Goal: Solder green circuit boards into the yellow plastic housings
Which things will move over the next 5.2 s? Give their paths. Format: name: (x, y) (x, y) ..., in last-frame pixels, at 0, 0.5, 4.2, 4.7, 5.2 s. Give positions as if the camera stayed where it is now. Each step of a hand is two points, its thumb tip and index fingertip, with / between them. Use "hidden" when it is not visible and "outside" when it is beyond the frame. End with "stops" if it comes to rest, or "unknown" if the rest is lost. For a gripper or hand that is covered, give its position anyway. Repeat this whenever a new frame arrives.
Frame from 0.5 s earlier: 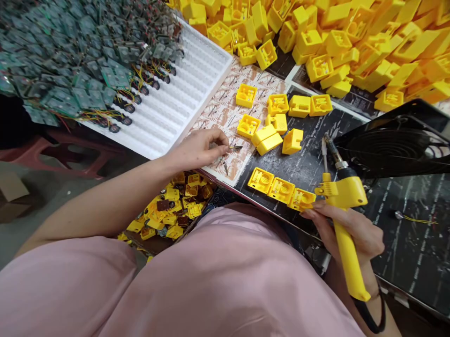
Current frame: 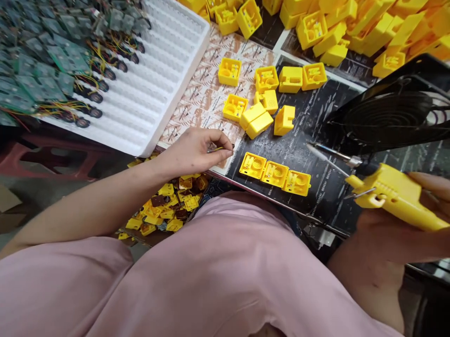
yellow soldering gun: (394, 195) (322, 196) (370, 162) (385, 176) (368, 183)
green circuit board with brown back: hidden hidden (280, 140) (322, 184) (313, 194)
left hand: (229, 153)/(228, 156) (236, 155)/(235, 157) (299, 131)/(288, 132) (295, 186)/(304, 173) (295, 168)/(286, 155)
right hand: outside/(417, 181) (313, 205)/(340, 192) (316, 180)/(319, 178) (313, 188)/(342, 188) (309, 196)/(325, 201)

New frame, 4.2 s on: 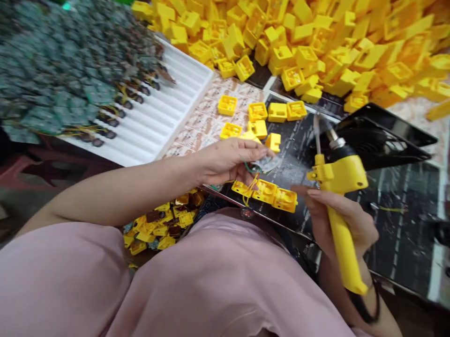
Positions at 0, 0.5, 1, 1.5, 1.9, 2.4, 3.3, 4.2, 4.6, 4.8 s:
yellow soldering gun: (337, 183) (349, 194) (338, 201) (339, 202) (337, 205) (334, 227) (323, 221) (311, 222) (320, 222) (324, 222)
green circuit board with brown back: (266, 163) (304, 201) (296, 209) (294, 205) (253, 199) hidden hidden hidden hidden hidden
left hand: (280, 156)/(273, 156) (281, 202)/(290, 191) (280, 186)/(273, 174) (296, 196)/(296, 192) (288, 188)/(278, 190) (253, 179)/(251, 182) stops
right hand: (298, 197)/(300, 196) (297, 204)/(315, 204) (294, 211)/(304, 216) (292, 209)/(300, 213) (294, 223)/(303, 211) (327, 233)/(346, 218) (314, 229)/(324, 235) (305, 230)/(318, 241) unknown

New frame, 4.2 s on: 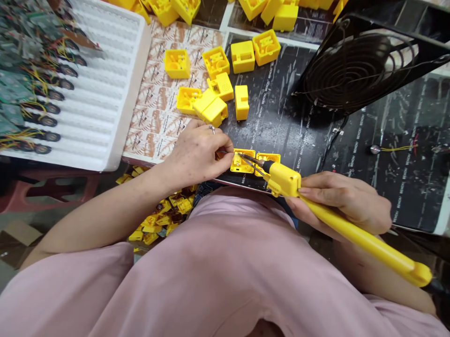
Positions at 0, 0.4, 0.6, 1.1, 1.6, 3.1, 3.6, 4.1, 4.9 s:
yellow soldering gun: (290, 184) (299, 183) (304, 182) (306, 183) (308, 189) (290, 196) (324, 188) (330, 153) (296, 140)
left hand: (227, 149)/(225, 155) (228, 149)/(225, 156) (228, 149)/(225, 156) (229, 150)/(226, 156) (227, 153)/(228, 159) (248, 163)/(230, 170) (249, 162)/(229, 171) (249, 175)/(258, 154) (72, 13)/outside

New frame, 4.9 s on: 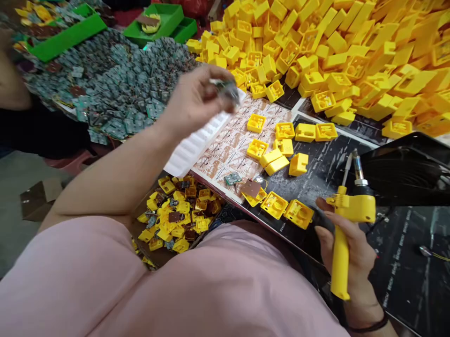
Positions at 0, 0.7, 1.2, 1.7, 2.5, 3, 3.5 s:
yellow soldering gun: (349, 213) (407, 231) (364, 225) (414, 272) (362, 273) (369, 273) (380, 268)
green circuit board with wires: (227, 92) (327, 228) (324, 232) hidden hidden hidden hidden
left hand: (236, 104)/(232, 90) (314, 235)/(332, 214) (351, 225)/(342, 231) (280, 198)/(279, 200) (287, 204)/(277, 204) (289, 204)/(277, 205) (289, 197)/(281, 202)
right hand: (308, 225)/(321, 214) (332, 234)/(372, 243) (308, 231)/(332, 228) (416, 323)/outside (349, 279)/(369, 294) (378, 292)/(379, 296) (374, 275)/(406, 277)

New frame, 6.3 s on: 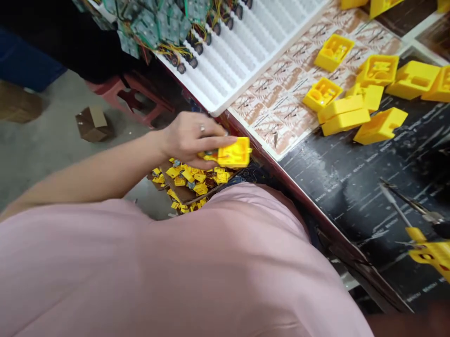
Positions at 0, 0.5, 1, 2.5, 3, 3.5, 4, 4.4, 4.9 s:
yellow soldering gun: hidden hidden outside (397, 188) (420, 195) (416, 190) (416, 188) (432, 191) (349, 148)
yellow plastic housing: (380, 126) (380, 126) (364, 179) (363, 199) (367, 198) (364, 196) (362, 196) (369, 197) (377, 201)
yellow plastic housing: (347, 121) (347, 121) hidden (344, 182) (337, 182) stops
yellow plastic housing: (341, 108) (341, 108) hidden (319, 161) (314, 162) stops
bunch of green circuit boards: hidden hidden hidden hidden hidden outside (282, 42) (297, 47) (297, 47)
green circuit board with wires: hidden hidden hidden hidden hidden hidden hidden (288, 89) (259, 135)
left hand: (220, 166)/(233, 148) (230, 172)/(240, 176) (341, 180)/(388, 175) (301, 173)/(329, 149) outside outside outside (294, 79)/(301, 80) (265, 137)/(277, 134)

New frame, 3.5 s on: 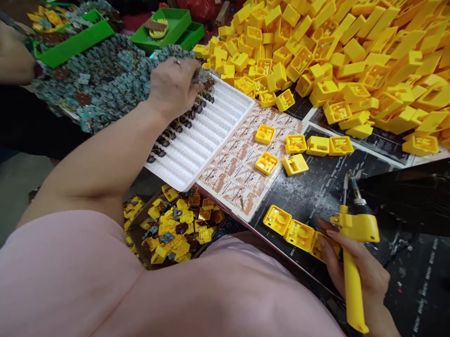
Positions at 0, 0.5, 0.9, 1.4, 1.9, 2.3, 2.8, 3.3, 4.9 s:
yellow soldering gun: (354, 234) (354, 231) (362, 234) (297, 205) (385, 263) (394, 286) (327, 263) (338, 269) hidden
yellow plastic housing: (324, 246) (323, 246) (327, 248) (333, 252) stops
bunch of green circuit boards: (200, 77) (230, 130) (240, 135) stops
green circuit board with wires: hidden hidden (240, 169) (228, 201) hidden hidden hidden hidden hidden
left hand: (199, 82)/(192, 66) (234, 113)/(231, 103) (240, 166)/(248, 160) (234, 203)/(244, 195) (254, 191)/(253, 197) (271, 204)/(268, 207) (274, 203)/(266, 207) (276, 204)/(264, 208) (270, 212)/(261, 213)
right hand: (321, 233)/(323, 229) (320, 233)/(322, 229) (317, 239)/(329, 233) (275, 225)/(275, 218) (369, 297)/(407, 249) (425, 301)/(414, 270) (315, 267)/(334, 287) (333, 280)/(348, 297) unknown

